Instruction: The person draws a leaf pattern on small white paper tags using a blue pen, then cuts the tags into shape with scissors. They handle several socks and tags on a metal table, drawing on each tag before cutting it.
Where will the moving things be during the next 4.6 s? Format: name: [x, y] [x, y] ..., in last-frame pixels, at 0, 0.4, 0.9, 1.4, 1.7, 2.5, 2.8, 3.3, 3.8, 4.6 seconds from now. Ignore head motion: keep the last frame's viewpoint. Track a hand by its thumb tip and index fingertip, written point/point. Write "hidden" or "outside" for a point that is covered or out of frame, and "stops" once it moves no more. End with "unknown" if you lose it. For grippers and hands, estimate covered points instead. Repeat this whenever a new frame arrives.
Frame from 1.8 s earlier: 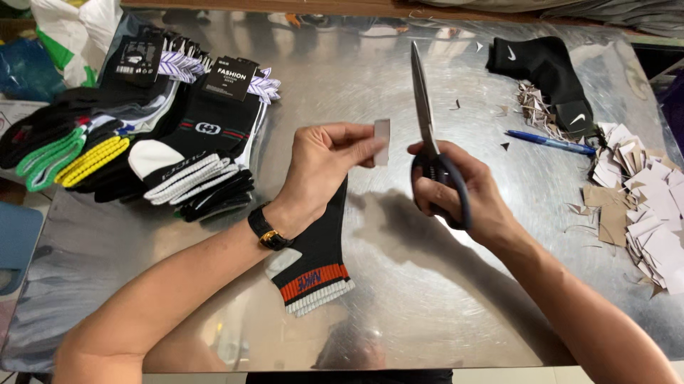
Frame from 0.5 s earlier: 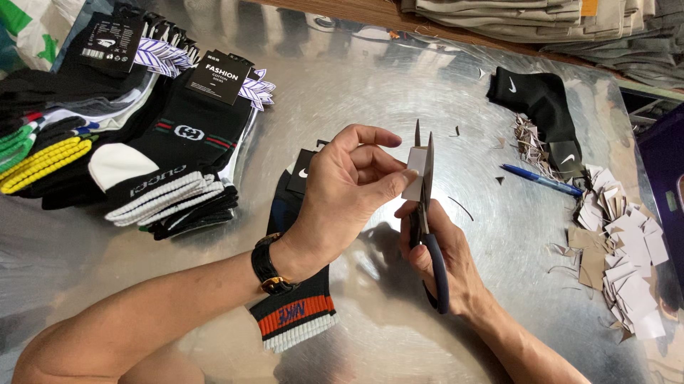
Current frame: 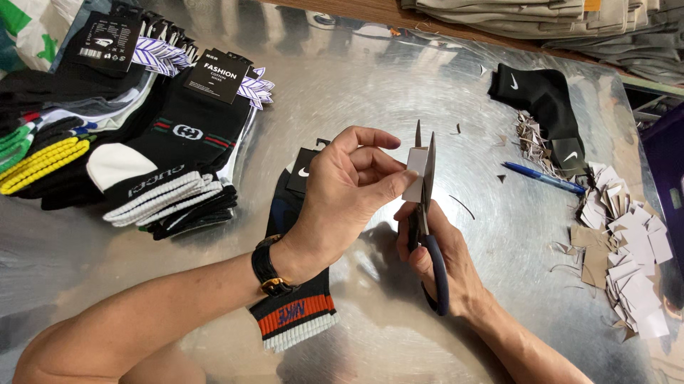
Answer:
small white paper tag: [416, 174] [416, 174] [412, 175] [407, 176] [402, 178] [392, 179] [384, 178] [376, 153] [414, 209] [402, 156]
black-handled scissors: [423, 217] [425, 218] [424, 220] [426, 220] [427, 220] [431, 223] [433, 223] [476, 179] [479, 177] [430, 214]
left hand: [407, 179]/[400, 145] [408, 179]/[400, 146] [406, 177]/[398, 147] [401, 179]/[396, 140] [396, 175]/[391, 138] [389, 176]/[388, 137] [384, 174]/[381, 139] [372, 150]/[375, 140] [399, 220]/[408, 216] [394, 170]/[397, 153]
right hand: [417, 251]/[400, 223] [426, 253]/[403, 229] [428, 259]/[402, 231] [432, 256]/[407, 235] [430, 254]/[410, 238] [427, 255]/[418, 242] [427, 252]/[425, 245] [492, 194]/[437, 183] [428, 206]/[444, 182] [434, 246]/[397, 217]

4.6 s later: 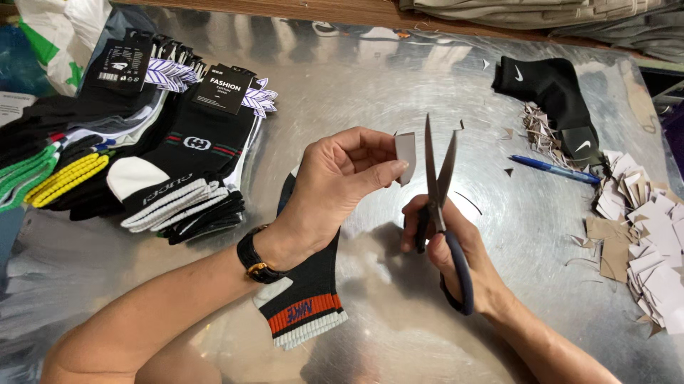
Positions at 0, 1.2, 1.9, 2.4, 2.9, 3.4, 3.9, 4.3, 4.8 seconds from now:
small white paper tag: [405, 156] [403, 161] [404, 161] [402, 163] [399, 165] [415, 202] [405, 171] [401, 166] [400, 166]
black-handled scissors: [437, 211] [413, 215] [418, 216] [418, 219] [425, 214] [485, 186] [451, 203] [422, 216] [421, 217]
left hand: [398, 170]/[400, 153] [397, 173]/[399, 157] [397, 175]/[400, 156] [395, 175]/[397, 157] [392, 175]/[398, 157] [409, 208]/[414, 187] [402, 181]/[401, 184] [397, 176]/[397, 176] [396, 177]/[393, 182]
right hand: [439, 242]/[407, 216] [408, 244]/[399, 223] [420, 245]/[400, 231] [418, 247]/[402, 236] [421, 233]/[406, 231] [433, 206]/[453, 185] [454, 224]/[418, 199] [422, 245]/[394, 208] [424, 246]/[393, 210]

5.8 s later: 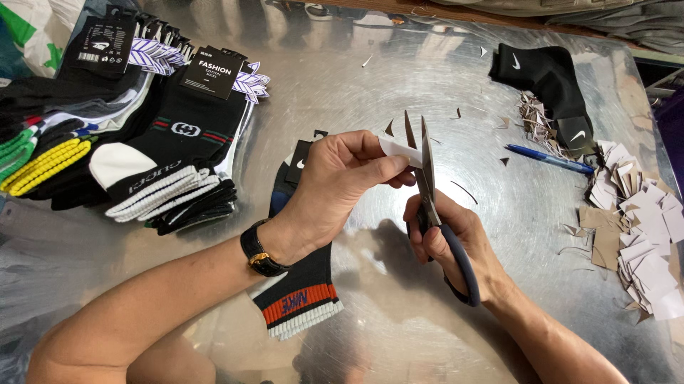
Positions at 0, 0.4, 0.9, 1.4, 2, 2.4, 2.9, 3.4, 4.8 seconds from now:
small white paper tag: [401, 151] [401, 152] [404, 154] [407, 169] [334, 204] [335, 213] [339, 215] [339, 214] [355, 216]
black-handled scissors: [431, 207] [434, 209] [441, 212] [457, 224] [396, 237] stops
left hand: [397, 164]/[402, 163] [397, 163]/[405, 163] [400, 167]/[408, 163] [406, 177]/[402, 181] [336, 214]/[333, 213] [337, 224]/[329, 221] [340, 222]/[338, 220] [340, 220]/[341, 219] [345, 223]/[353, 218]
right hand: [434, 233]/[407, 225] [441, 235]/[416, 232] [445, 239]/[429, 236] [457, 237]/[447, 247] [458, 231]/[484, 184] [344, 142]/[408, 85] [372, 70]/[375, 46] [493, 153]/[501, 132] [371, 213]/[366, 202]

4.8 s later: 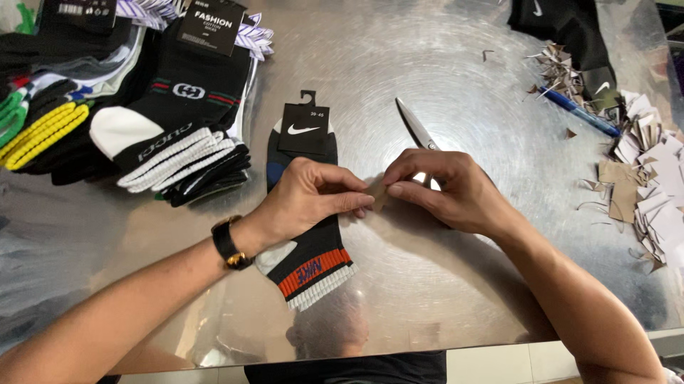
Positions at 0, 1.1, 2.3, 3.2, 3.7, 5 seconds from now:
small white paper tag: [377, 193] [391, 203] [390, 196] [389, 199] [381, 202] [376, 196]
blue ballpoint pen: [579, 112] hidden [465, 141] [464, 154] [459, 163] [436, 183]
left hand: [366, 200]/[374, 195] [369, 243]/[381, 199] [376, 268]/[377, 210] [374, 271]/[362, 228] [367, 268]/[365, 225] [362, 265]/[372, 211]

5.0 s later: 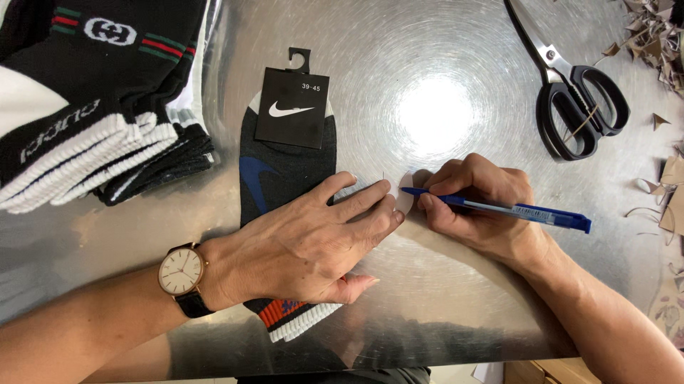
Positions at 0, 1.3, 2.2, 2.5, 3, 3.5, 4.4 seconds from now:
blue ballpoint pen: [497, 208] [515, 208] [507, 201] [507, 203] [510, 210] [513, 217] [507, 213]
left hand: [369, 288]/[392, 217] [371, 288]/[393, 218] [372, 285]/[390, 221] [373, 284]/[388, 223] [371, 283]/[388, 222] [372, 279]/[379, 226] [372, 278]/[376, 226]
right hand: [422, 198]/[443, 192] [441, 182]/[464, 182] [435, 189]/[454, 187] [436, 189]/[457, 186] [435, 196]/[457, 195] [434, 205]/[457, 203] [435, 204]/[454, 201]

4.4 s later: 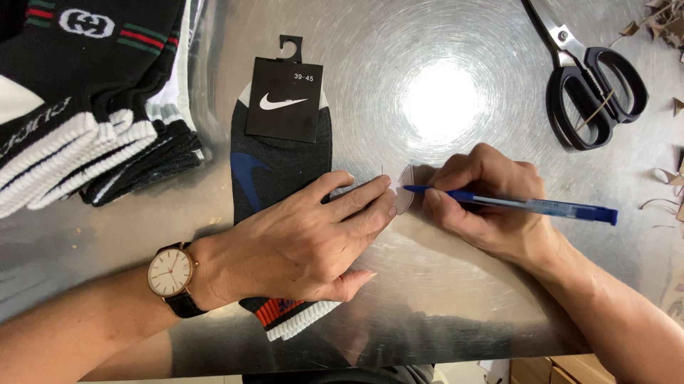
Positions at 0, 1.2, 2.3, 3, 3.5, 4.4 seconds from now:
blue ballpoint pen: [511, 203] [517, 196] [514, 185] [515, 186] [510, 193] [496, 214]
right hand: [433, 195]/[453, 192] [430, 199]/[451, 193] [431, 180]/[453, 177] [434, 175]/[454, 171] [430, 181]/[451, 177] [413, 220]/[433, 207]

